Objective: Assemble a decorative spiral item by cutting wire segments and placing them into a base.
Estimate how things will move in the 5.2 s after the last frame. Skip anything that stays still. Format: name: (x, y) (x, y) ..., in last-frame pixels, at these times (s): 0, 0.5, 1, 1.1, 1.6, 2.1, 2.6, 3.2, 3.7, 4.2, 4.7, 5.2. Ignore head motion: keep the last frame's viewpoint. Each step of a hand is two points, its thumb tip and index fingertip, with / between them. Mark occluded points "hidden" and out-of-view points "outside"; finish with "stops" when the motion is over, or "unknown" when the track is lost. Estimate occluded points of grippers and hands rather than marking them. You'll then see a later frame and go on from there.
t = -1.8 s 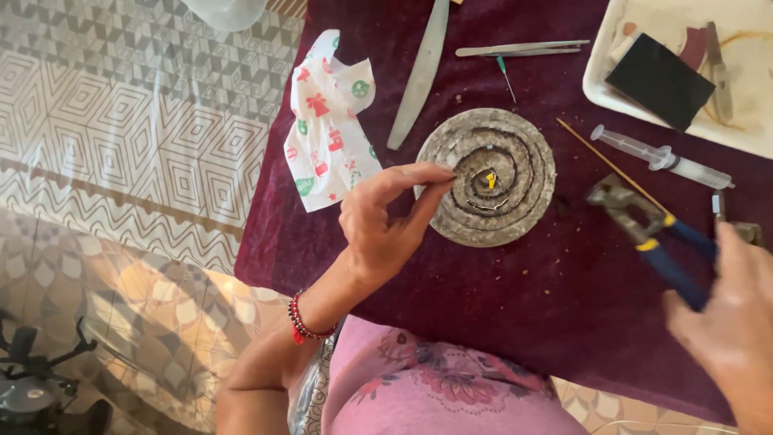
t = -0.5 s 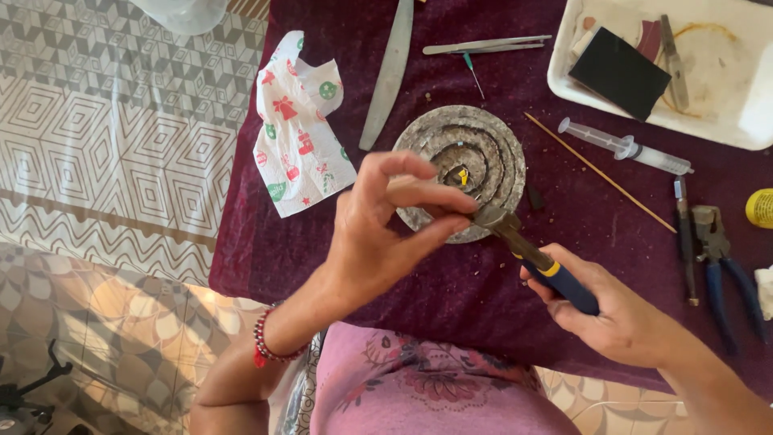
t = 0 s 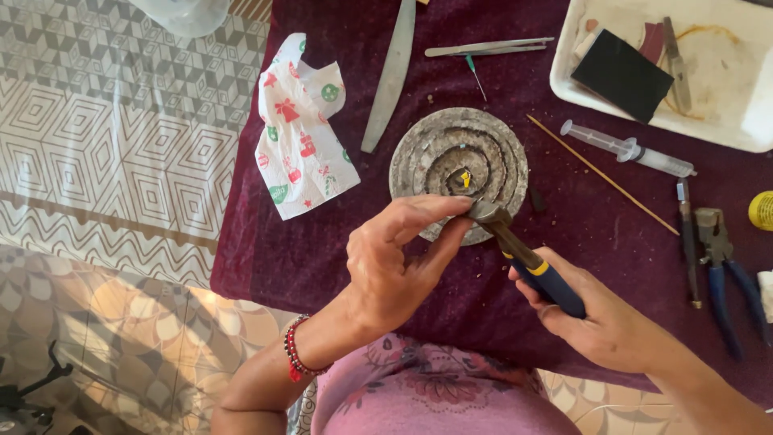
end-cutting pliers with blue and yellow handles: (529, 260) (527, 258) (597, 247) (623, 239) (569, 221) stops
tiny piece of wire: (472, 209) (473, 208) (473, 219) (466, 222) (463, 251) (442, 239) (436, 232) hidden hidden hidden hidden hidden
left hand: (464, 224)/(458, 211) (466, 221)/(438, 210) (466, 229)/(413, 198) (461, 233)/(405, 201) (455, 263)/(385, 237) (434, 252)/(407, 261) (410, 259)/(400, 276) (364, 233)/(365, 250) (381, 203)/(340, 230) stops
right hand: (537, 308)/(517, 262) (535, 304)/(513, 275) (576, 294)/(598, 243) (594, 279)/(647, 230) (544, 268)/(555, 253) (454, 255)/(452, 242) (448, 253)/(442, 241) (457, 150)/(456, 150) (438, 129)/(429, 121) (452, 119)/(446, 115) (440, 124)/(420, 126) (430, 130)/(426, 118)

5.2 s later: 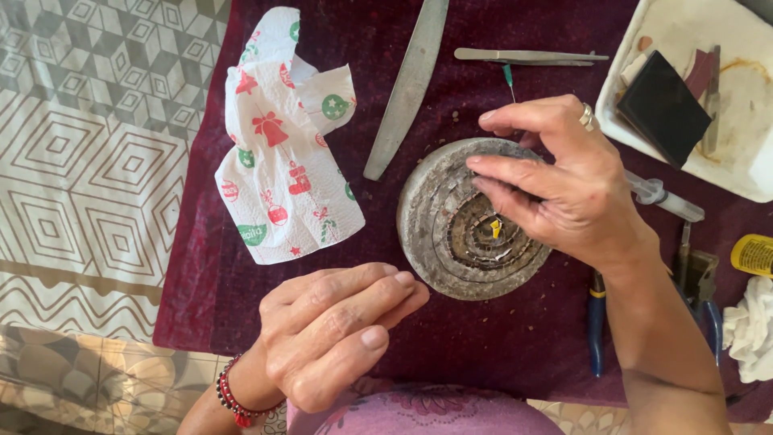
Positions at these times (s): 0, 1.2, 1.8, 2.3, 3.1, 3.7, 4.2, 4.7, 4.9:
left hand: (424, 295)/(366, 342) (445, 260)/(437, 255) (461, 261)/(470, 248) (478, 273)/(420, 271) (466, 284)/(401, 252) (470, 278)/(401, 252) (468, 265)/(406, 249) (437, 259)/(396, 268) (386, 246)/(356, 251)
right hand: (472, 174)/(471, 161) (502, 186)/(487, 188) (493, 274)/(495, 257) (498, 273)/(500, 255) (494, 270)/(497, 260) (488, 266)/(491, 260) (473, 272)/(488, 266) (513, 212)/(509, 205) (492, 176)/(496, 172)

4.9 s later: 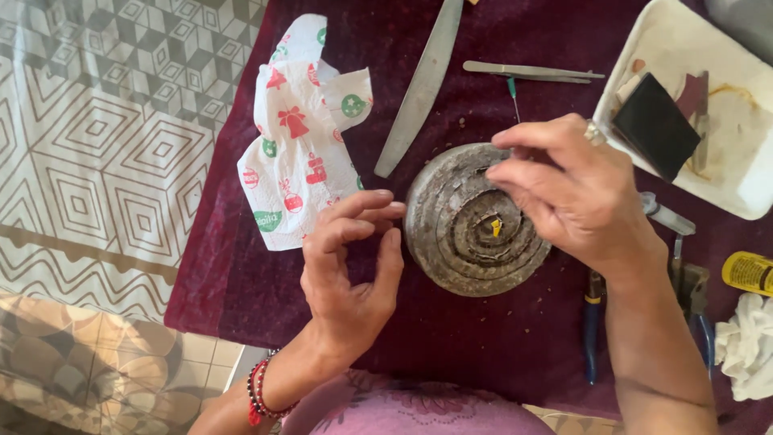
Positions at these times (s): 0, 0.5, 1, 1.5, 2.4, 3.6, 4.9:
left hand: (394, 233)/(367, 234) (398, 228)/(384, 228) (398, 227)/(386, 232) (397, 226)/(388, 231) (406, 146)/(430, 131) (480, 179)/(478, 162) (469, 200)/(472, 209)
right hand: (494, 175)/(498, 171) (478, 166)/(476, 168) (512, 162)/(484, 169) (492, 166)/(470, 169) (527, 158)/(519, 155) (525, 158)/(522, 114) (535, 167)/(526, 110)

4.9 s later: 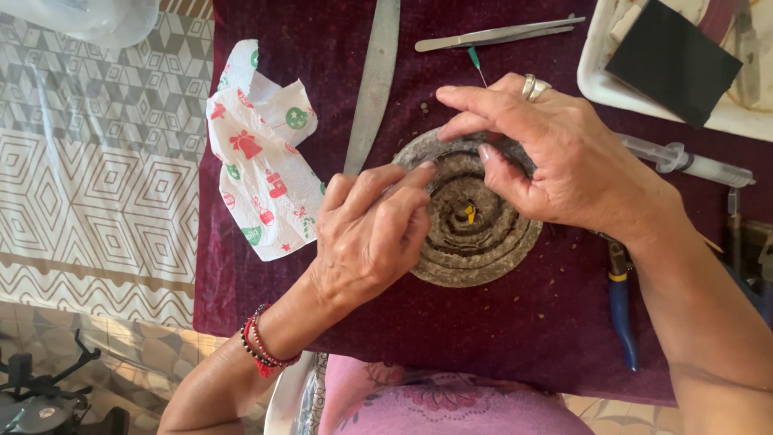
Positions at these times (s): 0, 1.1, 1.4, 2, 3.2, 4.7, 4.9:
left hand: (416, 192)/(419, 201) (431, 167)/(412, 154) (428, 167)/(409, 156) (426, 164)/(408, 159) (402, 187)/(411, 173) (289, 211)/(242, 219) (283, 210)/(237, 217)
right hand: (485, 144)/(445, 90) (475, 150)/(442, 93) (474, 156)/(442, 93) (475, 155)/(437, 99) (469, 160)/(447, 83) (468, 152)/(439, 113) (466, 153)/(431, 93)

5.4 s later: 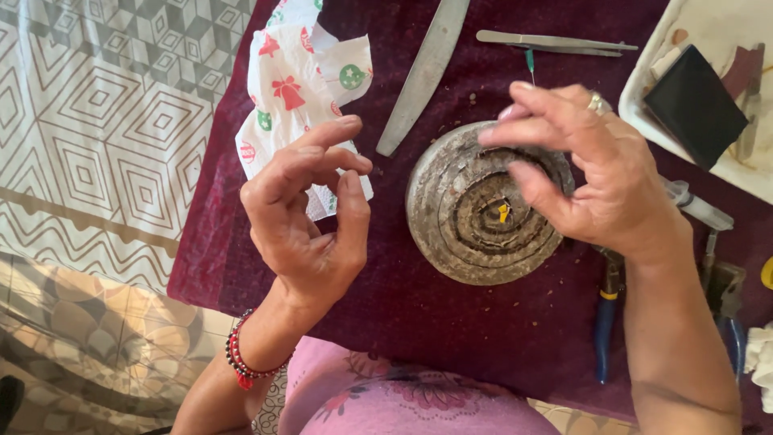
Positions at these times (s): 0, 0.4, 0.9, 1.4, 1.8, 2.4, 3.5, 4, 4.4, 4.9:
end-cutting pliers with blue and yellow handles: (611, 290) (611, 290) (611, 290) (611, 290) (611, 290) (611, 290) (610, 298) (617, 301) (656, 286) (622, 269)
left hand: (347, 171)/(316, 160) (342, 169)/(310, 164) (335, 172)/(320, 153) (381, 165)/(384, 163) (389, 158)/(387, 168) (571, 227)/(581, 220) (580, 283)/(575, 283) (576, 285)/(571, 286) (564, 281)/(512, 260) (552, 281)/(488, 301)
right hand: (508, 164)/(520, 91) (482, 149)/(472, 106) (495, 136)/(447, 108) (518, 75)/(535, 21) (564, 74)/(602, 11) (589, 335)/(686, 255) (597, 324)/(597, 282) (588, 320)/(599, 302) (616, 299)/(657, 252) (637, 280)/(668, 253)

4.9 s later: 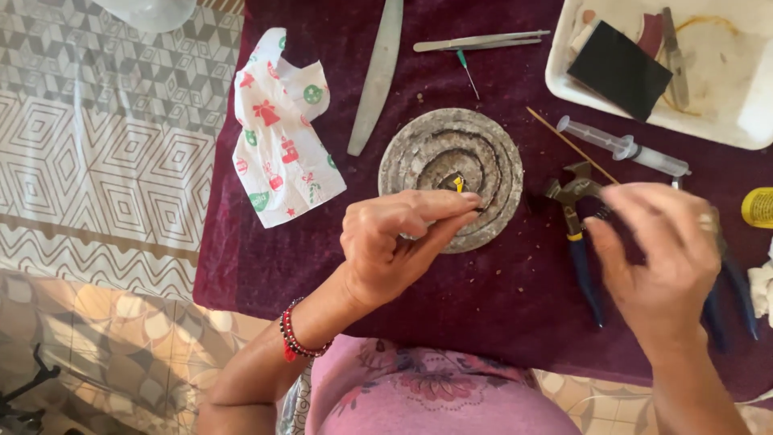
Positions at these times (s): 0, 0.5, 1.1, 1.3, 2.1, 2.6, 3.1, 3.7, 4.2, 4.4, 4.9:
long flat grey file: (379, 76) (379, 76) (379, 76) (379, 76) (379, 76) (379, 76) (379, 76) (379, 76) (379, 76) (379, 76) (370, 51)
left hand: (473, 219)/(413, 235) (435, 219)/(387, 257) (354, 175)/(368, 144) (360, 181)/(374, 142) (398, 157)/(394, 130) (416, 133)/(402, 117) (423, 137)/(413, 120) (413, 138)/(407, 117) (343, 144)/(338, 126) (341, 171)/(342, 157) (318, 117)/(325, 103)
right hand: (580, 224)/(603, 195) (444, 214)/(441, 206) (417, 133)/(416, 124) (409, 129)/(407, 123) (464, 98)/(460, 84) (508, 97)/(519, 50) (500, 103)/(510, 59) (488, 106)/(495, 57) (489, 103)/(489, 75) (485, 108)/(480, 87) (425, 96)/(407, 75)

